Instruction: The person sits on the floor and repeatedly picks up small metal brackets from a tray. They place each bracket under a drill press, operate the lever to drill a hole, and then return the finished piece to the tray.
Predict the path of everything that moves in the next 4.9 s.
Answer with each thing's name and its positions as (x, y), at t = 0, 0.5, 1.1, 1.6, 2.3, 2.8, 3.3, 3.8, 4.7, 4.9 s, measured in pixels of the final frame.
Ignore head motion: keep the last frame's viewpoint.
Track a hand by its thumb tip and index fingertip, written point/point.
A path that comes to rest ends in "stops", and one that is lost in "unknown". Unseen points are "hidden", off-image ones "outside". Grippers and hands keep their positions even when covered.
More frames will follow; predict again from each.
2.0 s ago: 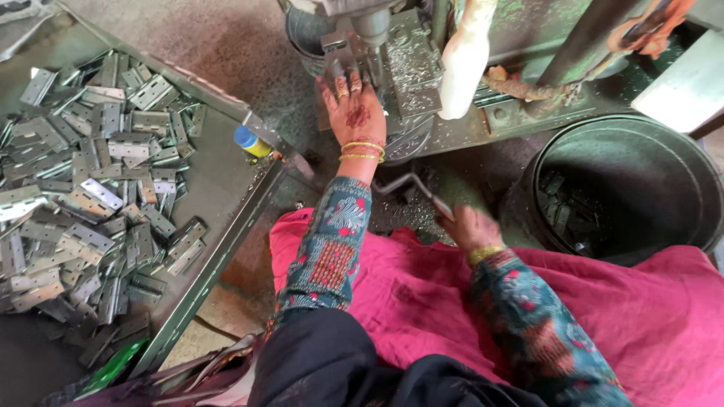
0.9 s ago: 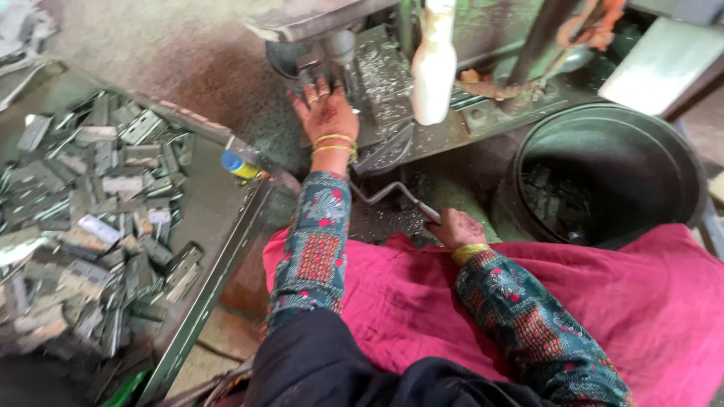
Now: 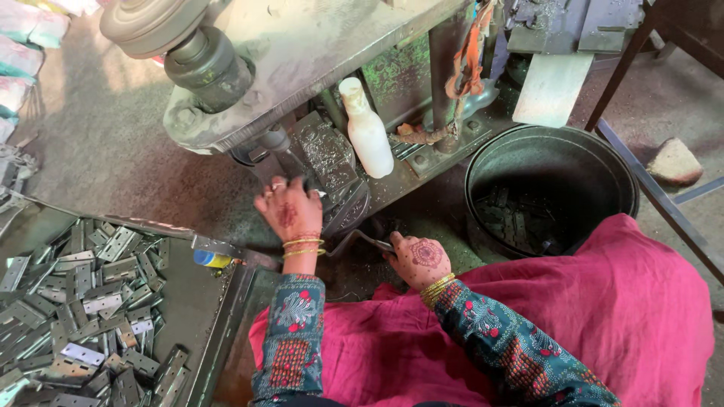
steel hinge with holes: (299, 174) (305, 183) (301, 183) (292, 174) (291, 160) (287, 156) (288, 161) (283, 161) hidden hidden
small stack of steel hinges: (172, 374) (172, 374) (172, 374) (172, 374) (172, 374) (172, 374) (172, 374) (172, 374) (187, 338) (189, 332)
left hand: (311, 191)/(299, 176) (322, 211)/(307, 199) (319, 211)/(305, 192) (303, 194)/(299, 184) (300, 179)/(298, 173) (302, 178)/(291, 164) (297, 182)/(292, 171) (297, 185)/(289, 172) unknown
right hand: (385, 256)/(398, 246) (388, 256)/(398, 243) (386, 252)/(399, 244) (391, 261)/(402, 248) (396, 262)/(410, 254) (397, 262)/(411, 255) (390, 259)/(405, 251) (398, 268)/(413, 262) (384, 263)/(393, 247) (383, 262)/(394, 249)

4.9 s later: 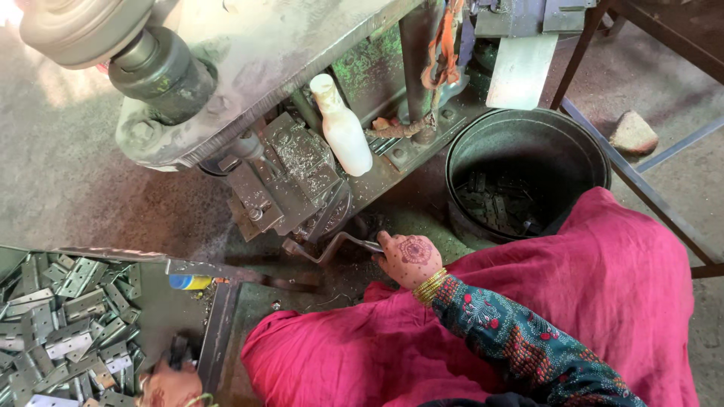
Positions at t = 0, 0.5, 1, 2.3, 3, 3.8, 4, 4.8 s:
small stack of steel hinges: (179, 350) (171, 331) (162, 339) (170, 333) stops
left hand: (188, 361)/(167, 354) (175, 335)/(159, 338) (159, 349)/(144, 338) (165, 345)/(149, 336) stops

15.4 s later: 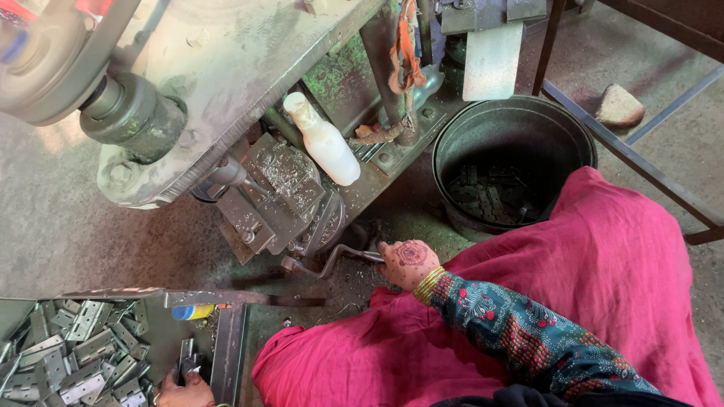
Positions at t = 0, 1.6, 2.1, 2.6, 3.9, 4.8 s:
small stack of steel hinges: (188, 358) (191, 353) (188, 358) (184, 356) (270, 219) (258, 206)
left hand: (187, 370)/(176, 360) (195, 369)/(180, 367) (191, 361)/(180, 357) (183, 366)/(174, 360) (297, 229)/(281, 222) (279, 216)/(279, 211)

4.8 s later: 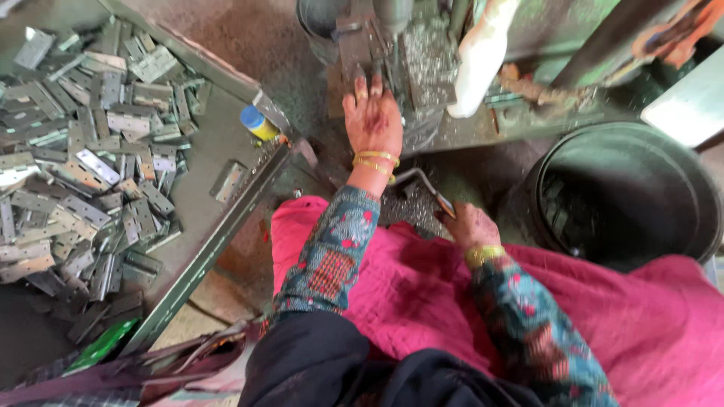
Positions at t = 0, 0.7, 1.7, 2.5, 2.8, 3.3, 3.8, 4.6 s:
small stack of steel hinges: (374, 77) (380, 64) (373, 47) (388, 129) (388, 78) (386, 95) (381, 77) (371, 68)
left hand: (387, 101)/(387, 96) (385, 89)/(382, 85) (383, 74)/(379, 64) (396, 152)/(390, 128) (400, 93)/(396, 89) (388, 119)/(385, 103) (391, 101)/(387, 90) (383, 95)/(377, 82)

